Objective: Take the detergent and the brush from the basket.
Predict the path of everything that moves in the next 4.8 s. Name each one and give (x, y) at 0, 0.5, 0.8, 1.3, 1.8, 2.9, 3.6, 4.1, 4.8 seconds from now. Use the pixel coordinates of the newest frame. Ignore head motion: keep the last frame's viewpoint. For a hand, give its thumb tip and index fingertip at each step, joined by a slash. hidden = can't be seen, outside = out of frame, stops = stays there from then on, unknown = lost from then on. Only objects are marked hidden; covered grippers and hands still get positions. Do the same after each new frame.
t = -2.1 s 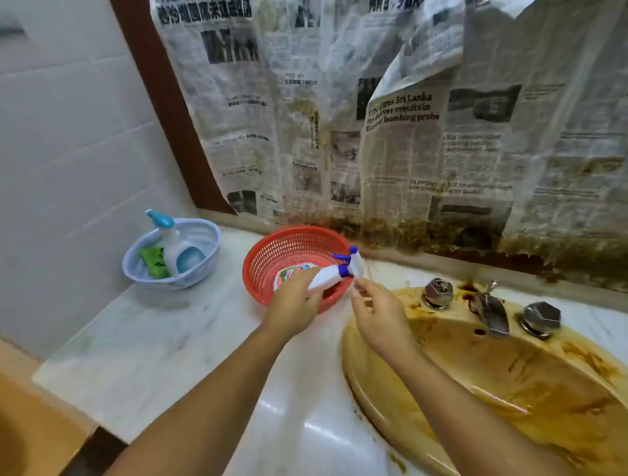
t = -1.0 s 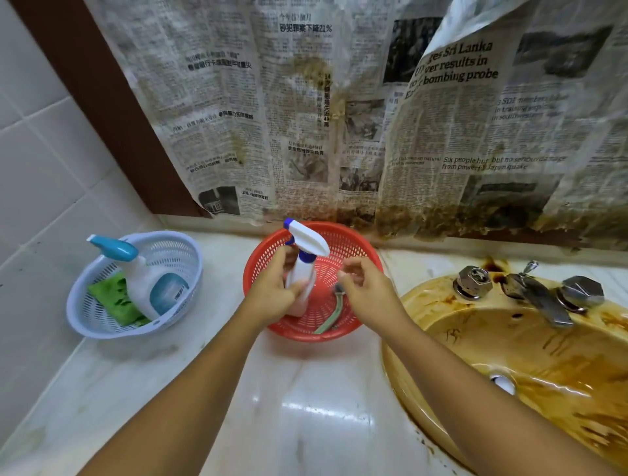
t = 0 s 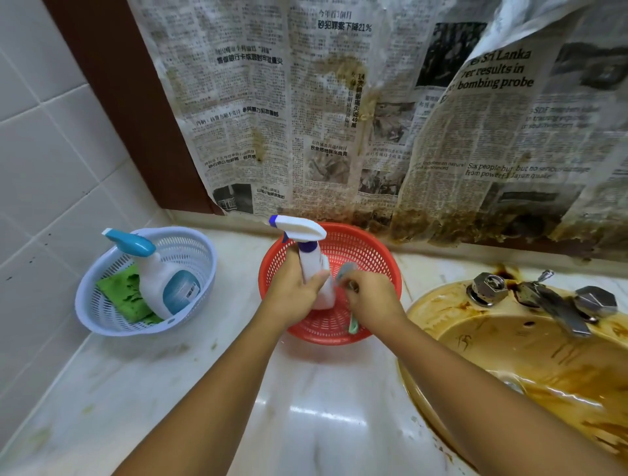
white spray bottle with purple nozzle: (314, 267) (330, 334) (340, 463) outside outside outside outside outside outside
green-handled scrub brush: (351, 297) (387, 376) outside outside stops
left hand: (325, 272)/(313, 245) (349, 340)/(328, 294) outside/(333, 415) outside outside outside outside outside outside
right hand: (352, 290)/(340, 286) (379, 364)/(382, 335) outside/(387, 456) outside outside outside outside outside outside

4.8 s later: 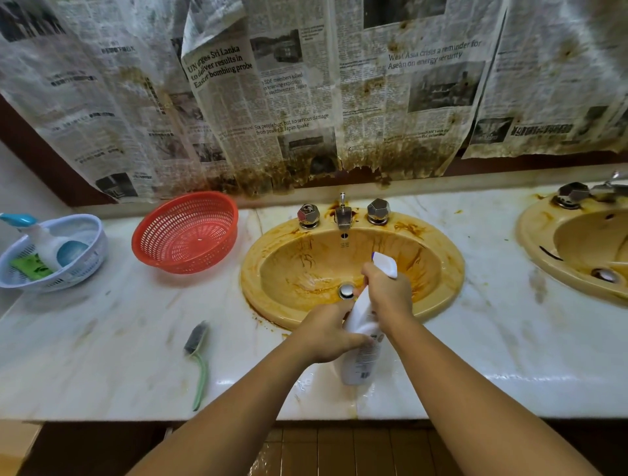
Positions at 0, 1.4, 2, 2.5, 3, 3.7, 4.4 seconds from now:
white spray bottle with purple nozzle: (363, 322) (459, 336) (454, 324) (470, 312) (435, 317) (390, 329) (267, 330)
left hand: (372, 337)/(364, 312) (475, 365)/(460, 317) (464, 349)/(455, 314) (467, 333)/(467, 308) (432, 330)/(434, 320) (386, 338)/(388, 326) (266, 343)/(271, 325)
right hand: (366, 274)/(367, 284) (437, 274)/(442, 288) (425, 267)/(428, 279) (426, 266)/(438, 278) (391, 276)/(402, 290) (341, 285)/(350, 296) (259, 281)/(259, 292)

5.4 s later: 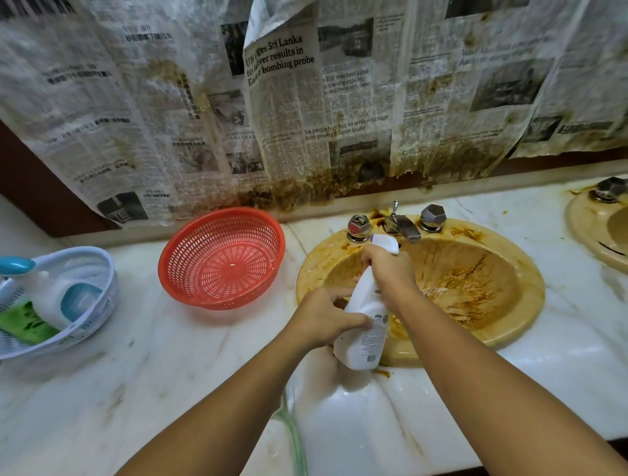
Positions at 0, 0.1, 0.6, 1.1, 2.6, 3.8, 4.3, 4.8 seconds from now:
white spray bottle with purple nozzle: (367, 307) (369, 300) (388, 280) (423, 276) (495, 273) (557, 307) (624, 384) outside
left hand: (371, 319)/(371, 298) (375, 312)/(374, 293) (396, 288)/(393, 275) (435, 282)/(427, 270) (511, 278)/(498, 265) (575, 315)/(568, 294) outside outside
right hand: (362, 261)/(364, 265) (367, 256)/(365, 261) (386, 227)/(386, 237) (418, 230)/(413, 237) (501, 220)/(492, 231) (568, 253)/(561, 268) (614, 310)/(613, 332) (609, 365)/(611, 387)

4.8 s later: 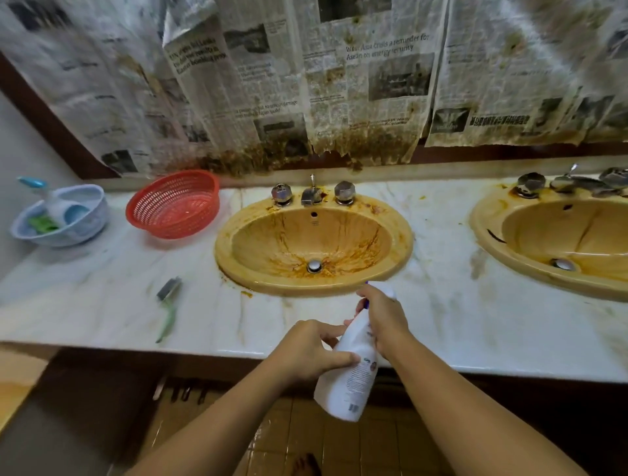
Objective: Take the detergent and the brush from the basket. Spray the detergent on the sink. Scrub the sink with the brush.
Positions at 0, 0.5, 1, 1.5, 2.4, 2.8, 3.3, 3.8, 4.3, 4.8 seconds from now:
white spray bottle with purple nozzle: (356, 353) (272, 356) (192, 342) (152, 334) (107, 285) stops
green-handled scrub brush: (170, 307) (170, 307) (170, 307) (170, 307) (170, 307) (177, 309) (211, 294) (262, 264) (266, 271) (304, 269)
left hand: (359, 356)/(358, 338) (267, 360)/(274, 343) (182, 345)/(197, 326) (147, 346)/(153, 331) (113, 294)/(92, 286) (123, 302)/(97, 290) (169, 300)/(178, 293) (209, 267)/(211, 258) (210, 245)/(213, 240) (211, 245)/(213, 239)
right hand: (355, 292)/(357, 309) (272, 293)/(276, 312) (204, 294)/(206, 303) (145, 282)/(153, 287) (161, 304)/(177, 295) (168, 304)/(170, 304) (206, 293)/(205, 289) (254, 258)/(253, 256) (259, 267)/(260, 269) (294, 269)/(295, 269)

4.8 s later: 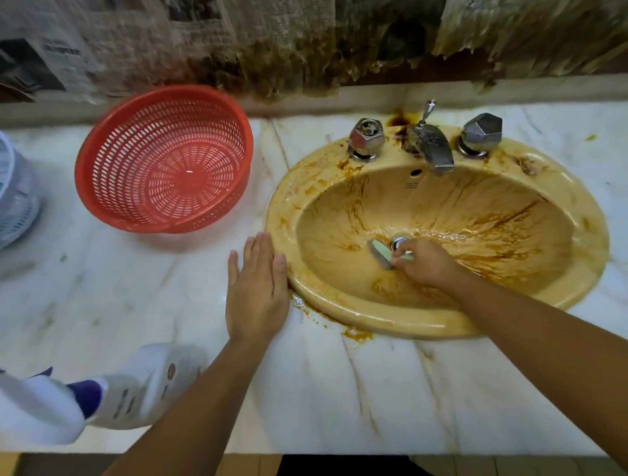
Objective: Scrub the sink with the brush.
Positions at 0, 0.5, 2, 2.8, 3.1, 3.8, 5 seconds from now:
green-handled scrub brush: (395, 256) (352, 270) (327, 261) (326, 255) (345, 243) (356, 278) (326, 242)
right hand: (389, 262)/(388, 263) (350, 276)/(348, 275) (327, 270)/(320, 266) (324, 260)/(319, 256) (345, 245)/(343, 254) (358, 274)/(355, 276) (322, 234)/(317, 240)

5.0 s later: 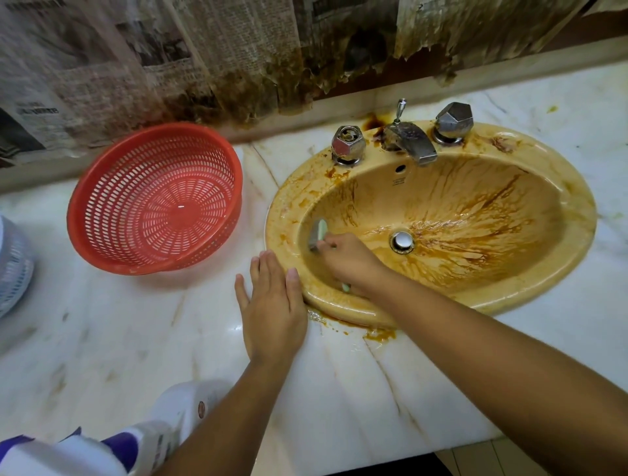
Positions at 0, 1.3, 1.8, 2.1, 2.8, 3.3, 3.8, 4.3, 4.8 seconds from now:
green-handled scrub brush: (329, 250) (389, 256) (336, 276) (378, 273) (405, 268) (355, 279) (349, 282) (365, 284) (404, 292)
left hand: (288, 273)/(266, 252) (289, 273)/(266, 251) (290, 273)/(267, 252) (291, 272)/(267, 252) (292, 272)/(268, 252) (292, 272)/(268, 252) (293, 271)/(269, 251) (289, 273)/(268, 251) (400, 306)/(391, 331)
right hand: (324, 243)/(319, 250) (383, 262)/(388, 262) (337, 281)/(328, 267) (377, 276)/(381, 270) (405, 270)/(415, 278) (355, 275)/(361, 287) (353, 281)/(359, 295) (366, 283)/(367, 282) (407, 293)/(412, 300)

